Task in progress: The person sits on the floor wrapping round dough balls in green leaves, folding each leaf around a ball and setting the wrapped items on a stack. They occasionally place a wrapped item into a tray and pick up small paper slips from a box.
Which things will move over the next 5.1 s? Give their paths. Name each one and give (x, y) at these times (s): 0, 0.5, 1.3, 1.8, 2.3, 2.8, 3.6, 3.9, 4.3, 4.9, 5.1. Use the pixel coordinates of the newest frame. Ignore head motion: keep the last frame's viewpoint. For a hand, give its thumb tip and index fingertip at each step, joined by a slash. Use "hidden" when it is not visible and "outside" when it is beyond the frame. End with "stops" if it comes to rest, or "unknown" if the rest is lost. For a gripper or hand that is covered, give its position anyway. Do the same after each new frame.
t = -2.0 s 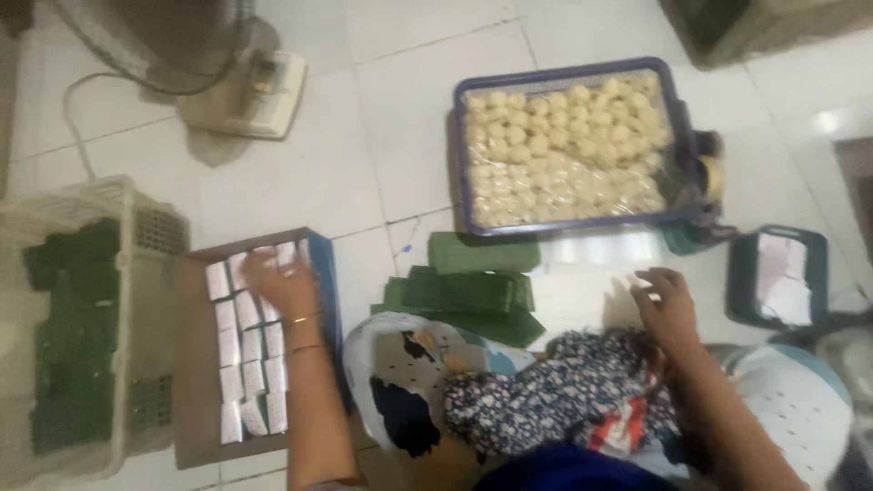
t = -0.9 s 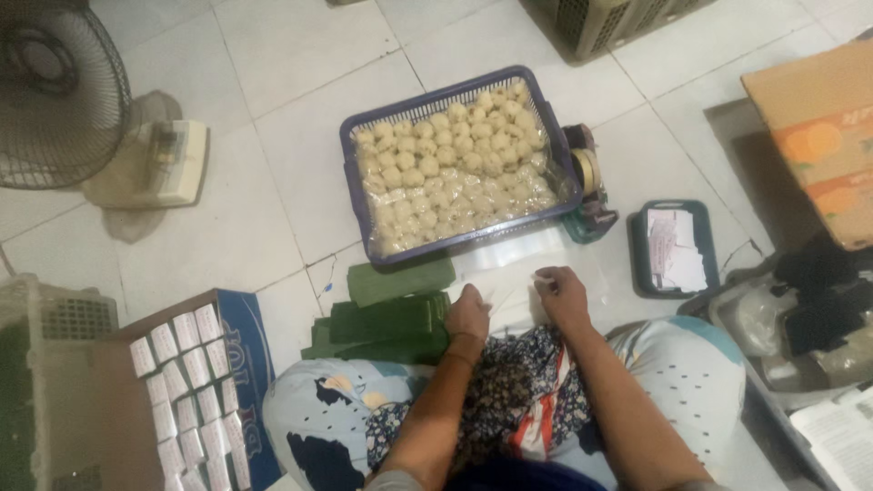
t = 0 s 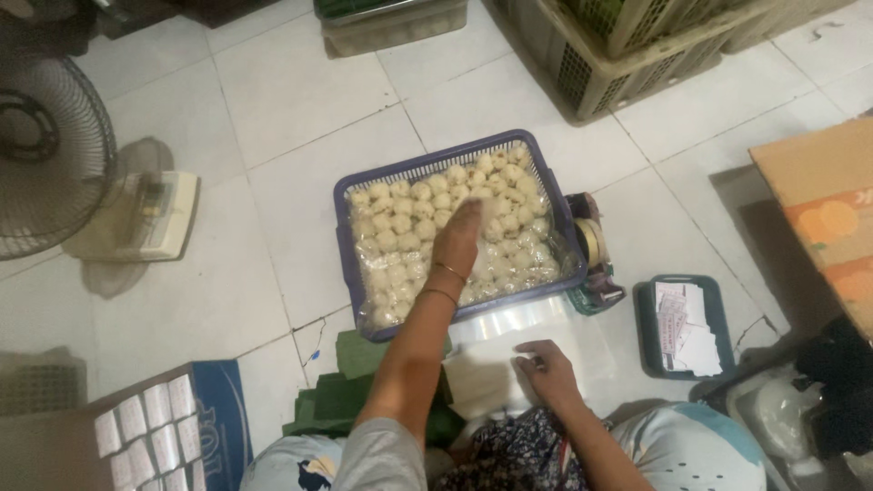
translucent white wrapping sheet: (472, 215) (470, 138) (460, 228) (476, 296) (450, 336) (498, 401) (493, 392) (464, 385) (456, 430) (429, 388) (442, 390)
round dough ball: hidden hidden hidden (560, 283) (560, 283) (639, 261) (497, 348) (456, 395) (443, 394) (424, 393) (438, 400)
left hand: (464, 214)/(476, 194) (477, 163)/(477, 128) (480, 247)/(480, 241) (492, 303)/(498, 295) (449, 333)/(439, 329) (469, 366)/(464, 361) (443, 388)/(478, 366) (444, 402)/(434, 334) (458, 412)/(426, 359) (443, 391)/(437, 366) (450, 415)/(459, 375)
right hand: (517, 359)/(517, 346) (514, 362)/(513, 350) (515, 360)/(516, 348) (498, 322)/(501, 307) (638, 301)/(648, 296) (634, 256)/(641, 252) (498, 367)/(505, 337) (461, 423)/(465, 391) (452, 408)/(458, 393) (439, 450)/(445, 382) (437, 437)/(447, 383)

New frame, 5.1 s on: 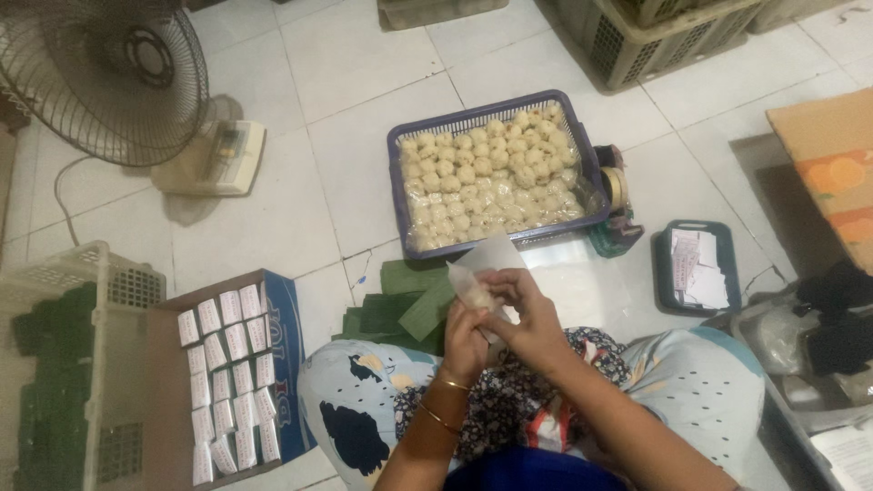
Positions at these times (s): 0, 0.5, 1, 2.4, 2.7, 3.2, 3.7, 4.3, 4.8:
translucent white wrapping sheet: (484, 271) (484, 281) (547, 272) hidden hidden hidden hidden hidden hidden
green leaf strip: (427, 308) (427, 308) (448, 294) (505, 287) (505, 272) (507, 279) (504, 282) (544, 256) (532, 257)
left hand: (486, 306)/(495, 276) (492, 285)/(499, 277) (421, 322)/(398, 299) (497, 286)/(482, 277) (509, 295)/(491, 257) (500, 294)/(497, 265) (498, 293)/(489, 274) (488, 254)/(484, 260) (487, 264)/(484, 263)
right hand: (476, 319)/(485, 280) (502, 305)/(506, 274) (556, 288)/(554, 275) (508, 318)/(500, 315) (519, 292)/(528, 264) (514, 297)/(515, 271) (509, 301)/(516, 273) (538, 261)/(549, 239) (527, 259)/(538, 241)

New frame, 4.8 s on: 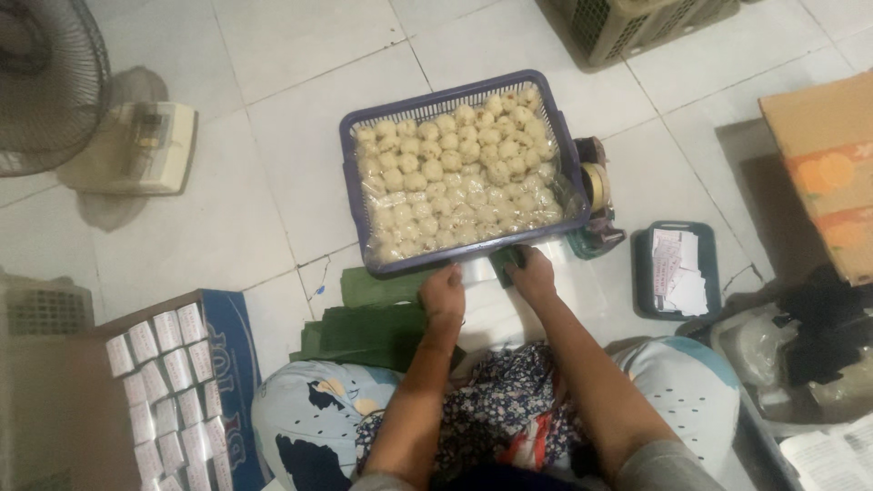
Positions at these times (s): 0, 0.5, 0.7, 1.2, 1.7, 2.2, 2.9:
green leaf strip: (506, 265) (490, 278) (470, 292) (461, 298) (429, 311) (443, 318) (439, 325)
clear plastic wrapper: (473, 271) (419, 290) (451, 284) (458, 293) (435, 307) (450, 323) (442, 327)
printed paper slip: hidden hidden hidden hidden hidden (675, 262) (490, 353)
left hand: (459, 266)/(455, 264) (398, 304)/(396, 312) (413, 295)/(429, 286) (466, 306)/(456, 279) (427, 301)/(420, 290) (448, 308)/(444, 290) (452, 324)/(433, 290)
right hand: (501, 261)/(512, 240) (497, 279)/(498, 261) (484, 296)/(492, 278) (487, 302)/(482, 292) (646, 249)/(646, 246) (659, 260)/(666, 258) (495, 337)/(487, 327)

